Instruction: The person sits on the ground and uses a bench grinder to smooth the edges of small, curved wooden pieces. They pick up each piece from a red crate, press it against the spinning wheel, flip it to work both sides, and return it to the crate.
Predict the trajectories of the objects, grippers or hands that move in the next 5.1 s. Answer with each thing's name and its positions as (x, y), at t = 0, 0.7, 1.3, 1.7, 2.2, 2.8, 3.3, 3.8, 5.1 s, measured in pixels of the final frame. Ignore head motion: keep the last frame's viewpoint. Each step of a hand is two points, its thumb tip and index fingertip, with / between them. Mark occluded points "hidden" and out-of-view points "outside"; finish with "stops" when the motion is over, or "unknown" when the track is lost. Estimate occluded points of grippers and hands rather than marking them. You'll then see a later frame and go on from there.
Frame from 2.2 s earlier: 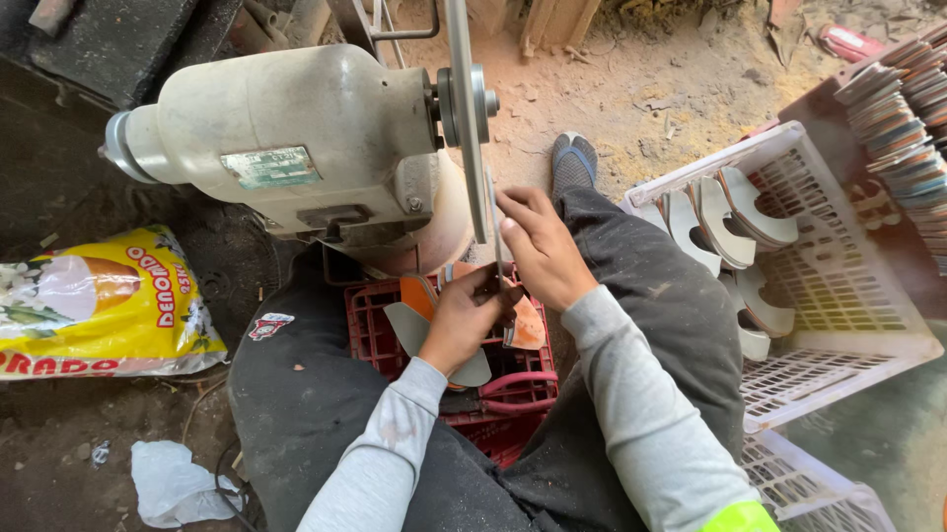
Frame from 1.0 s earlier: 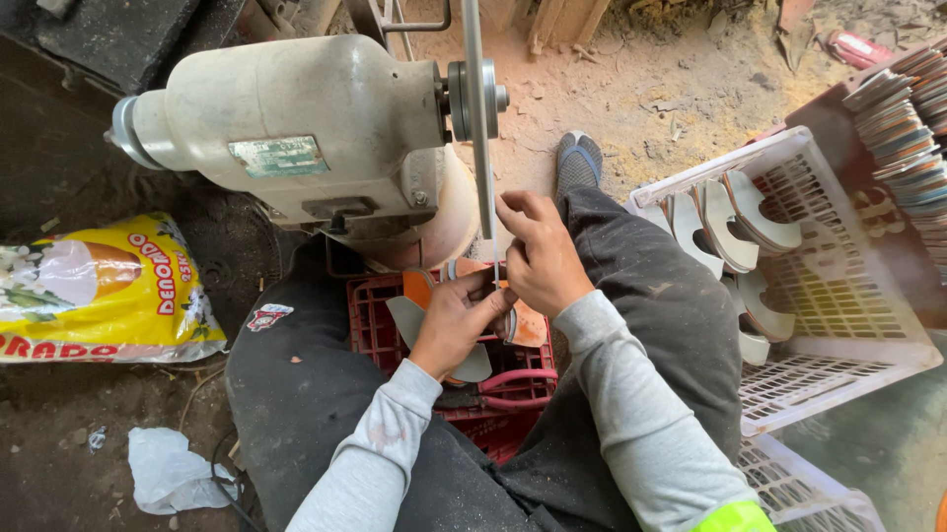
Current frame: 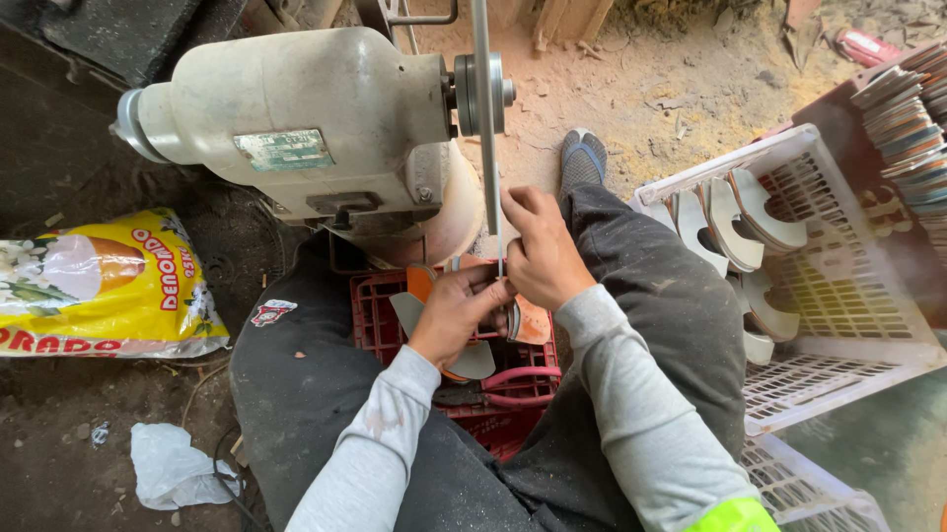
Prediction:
grey curved wooden piece: (500, 244) (507, 230) (525, 267) (507, 245) (538, 270) (551, 275) (497, 234) (508, 262) (501, 251)
left hand: (510, 281)/(518, 286) (521, 286)/(522, 268) (516, 322)/(491, 282) (527, 307)/(520, 285) (549, 345)/(523, 320) (548, 342)/(520, 264) (520, 265)/(513, 235) (535, 329)/(508, 279) (532, 286)/(519, 251)
right hand: (525, 242)/(499, 193) (530, 237)/(510, 190) (569, 285)/(526, 253) (532, 264)/(506, 205) (537, 317)/(524, 261) (572, 259)/(569, 239) (534, 223)/(498, 174) (544, 269)/(513, 257) (526, 218)/(499, 189)

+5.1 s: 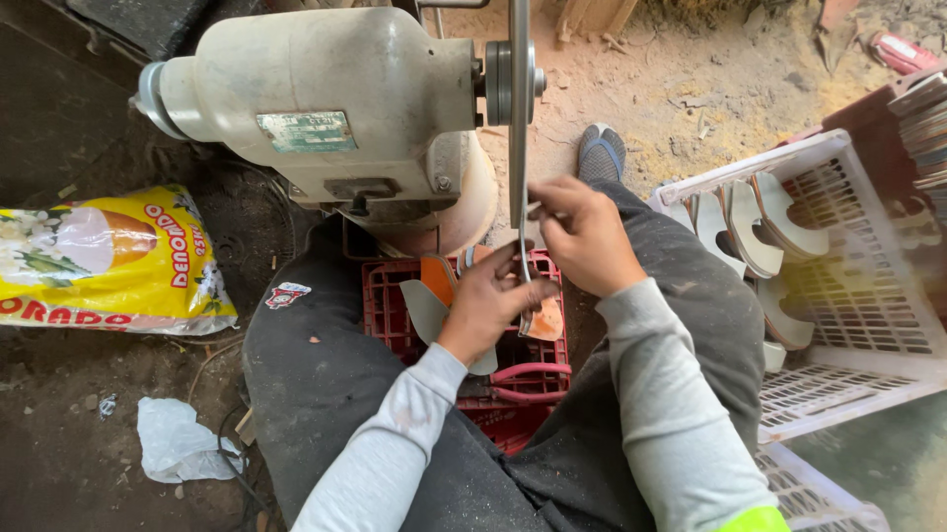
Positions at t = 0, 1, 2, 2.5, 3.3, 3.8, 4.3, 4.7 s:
grey curved wooden piece: (524, 248) (535, 254) (517, 247) (525, 268) (551, 292) (546, 306) (540, 356) (534, 302)
left hand: (554, 286)/(540, 249) (541, 325)/(498, 264) (543, 267)/(544, 246) (548, 340)/(517, 293) (515, 349)/(511, 277) (509, 327)/(495, 258) (509, 333)/(518, 285) (527, 372)/(513, 360)
right hand: (552, 216)/(526, 185) (577, 239)/(554, 233) (544, 212)/(523, 175) (559, 267)/(535, 260) (616, 233)/(596, 199) (560, 295)/(559, 289) (562, 337)/(526, 318) (553, 303)/(556, 284)

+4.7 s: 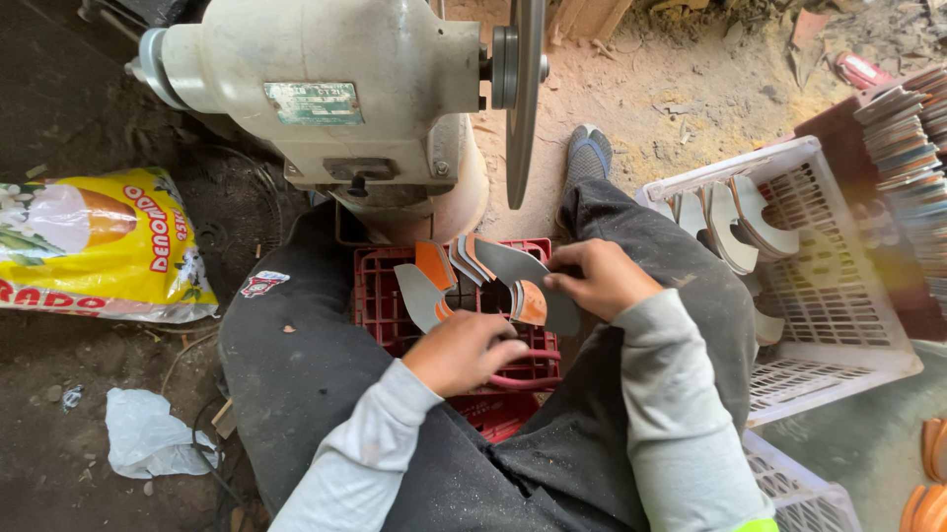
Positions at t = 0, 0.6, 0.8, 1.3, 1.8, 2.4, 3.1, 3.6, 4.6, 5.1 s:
grey curved wooden piece: (530, 278) (475, 250) (534, 267) stops
grey curved wooden piece: (420, 300) (420, 300) (408, 307) (417, 310) (504, 315) (537, 198) (527, 202) (525, 196) (528, 194) (539, 198)
left hand: (522, 347)/(507, 337) (417, 254)/(413, 252) (412, 246)/(407, 243) (414, 246)/(408, 245) (430, 261)/(429, 262) (531, 267)/(534, 248) (527, 259)/(531, 246) (527, 249)/(526, 228) (530, 237)/(531, 226) (530, 272)/(520, 236)
right hand: (547, 281)/(549, 263) (494, 287)/(497, 264) (435, 352)/(431, 324) (441, 348)/(438, 322) (500, 318)/(509, 295) (542, 207)/(534, 168) (552, 204)/(525, 159) (547, 184)/(524, 145) (550, 187)/(526, 136) (569, 205)/(545, 175)

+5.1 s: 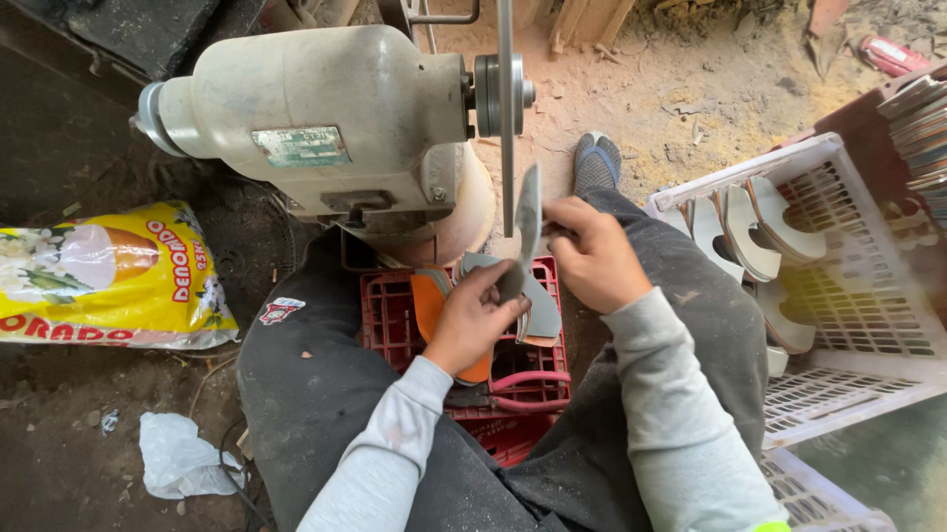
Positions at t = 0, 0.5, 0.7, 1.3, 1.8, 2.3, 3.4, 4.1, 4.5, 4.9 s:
grey curved wooden piece: (527, 236) (517, 246) (519, 258) (520, 247) (542, 293) (525, 231) (517, 251) (522, 260) (515, 255) (528, 255)
left hand: (529, 301)/(519, 263) (525, 282)/(531, 274) (526, 328)/(519, 289) (528, 277)/(533, 263) (581, 360)/(551, 327) (545, 295)/(537, 261) (549, 289)/(539, 268) (543, 315)/(521, 281) (543, 295)/(535, 273) (527, 313)/(491, 272)
right hand: (564, 235)/(539, 204) (541, 238)/(519, 190) (551, 266)/(520, 241) (542, 236)/(521, 187) (571, 304)/(564, 277) (544, 235)/(529, 204) (550, 236)/(522, 209) (563, 248)/(532, 236) (550, 236)/(521, 204) (582, 252)/(549, 243)

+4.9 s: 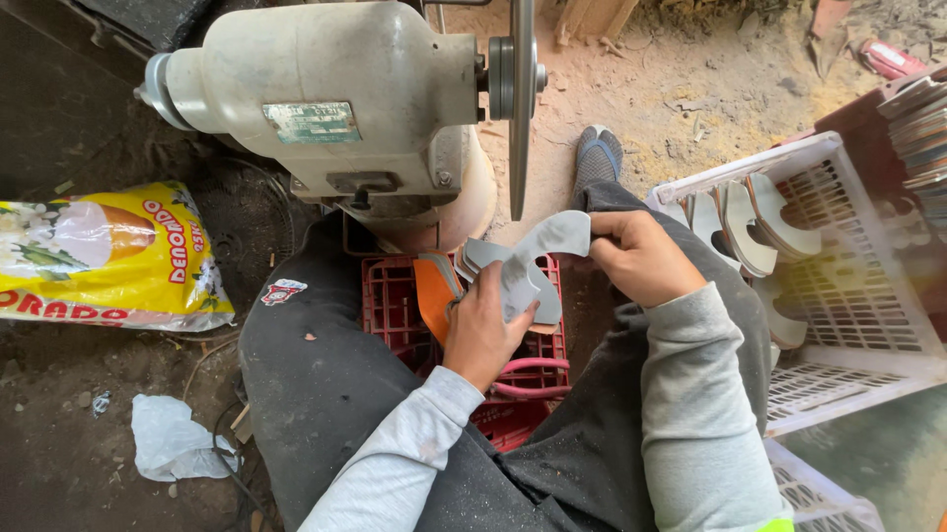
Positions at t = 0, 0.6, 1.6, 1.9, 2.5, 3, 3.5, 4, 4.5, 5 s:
grey curved wooden piece: (539, 248) (549, 278) (529, 237) (535, 252) (531, 253) (534, 287) (476, 267) (543, 282) stops
orange curved wooden piece: (434, 299) (434, 299) (434, 299) (434, 299) (434, 299) (434, 299) (434, 299) (437, 334) (465, 319) (548, 268)
left hand: (535, 305)/(500, 264) (517, 305)/(512, 248) (534, 270)/(540, 245) (537, 322)/(530, 285) (537, 327)/(527, 288) (487, 293)/(470, 263) (452, 270)/(437, 250) (439, 264)/(423, 246) (455, 268)/(441, 250) (538, 316)/(553, 306)
right hand: (592, 245)/(560, 237) (565, 272)/(556, 259) (552, 218)/(526, 176) (567, 256)/(539, 230) (551, 267)/(532, 226) (554, 260)/(535, 237) (505, 293)/(503, 268) (462, 370)/(462, 328) (490, 331)/(490, 316) (568, 242)/(555, 212)

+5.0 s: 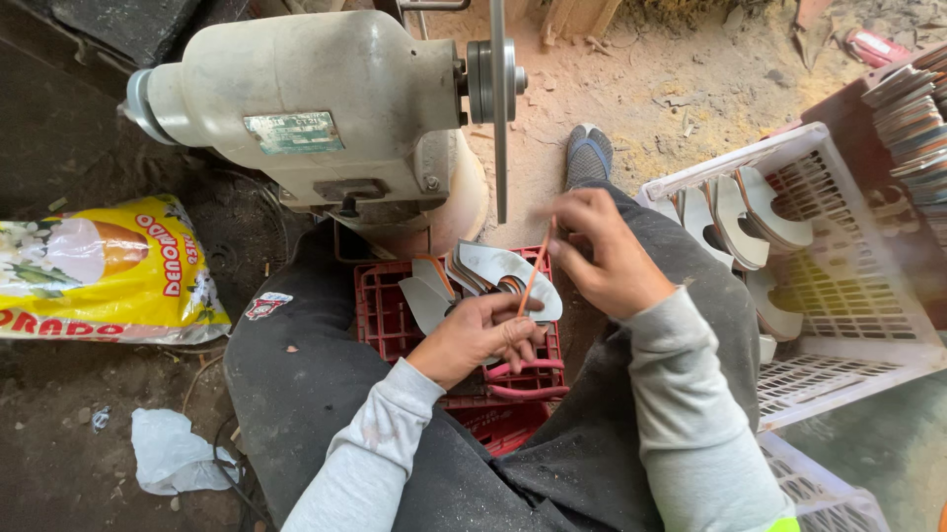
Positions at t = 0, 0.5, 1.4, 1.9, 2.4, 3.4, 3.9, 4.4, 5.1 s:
orange curved wooden piece: (534, 272) (512, 209) (514, 243) (515, 232) (512, 248) (525, 263) (540, 283) (514, 231) (518, 249)
left hand: (529, 319)/(545, 308) (528, 256)/(536, 246) (528, 279)/(529, 251) (531, 273)/(533, 255) (528, 293)/(532, 276) (550, 331)/(538, 311) (540, 338)/(510, 259) (524, 254)/(535, 240) (536, 319)/(519, 271)
right hand: (556, 245)/(542, 215) (537, 191)/(513, 152) (535, 217)/(511, 181) (541, 217)/(515, 173) (536, 234)/(513, 194) (553, 279)/(515, 237) (570, 272)/(566, 250) (542, 212)/(514, 178) (558, 243)/(537, 233)

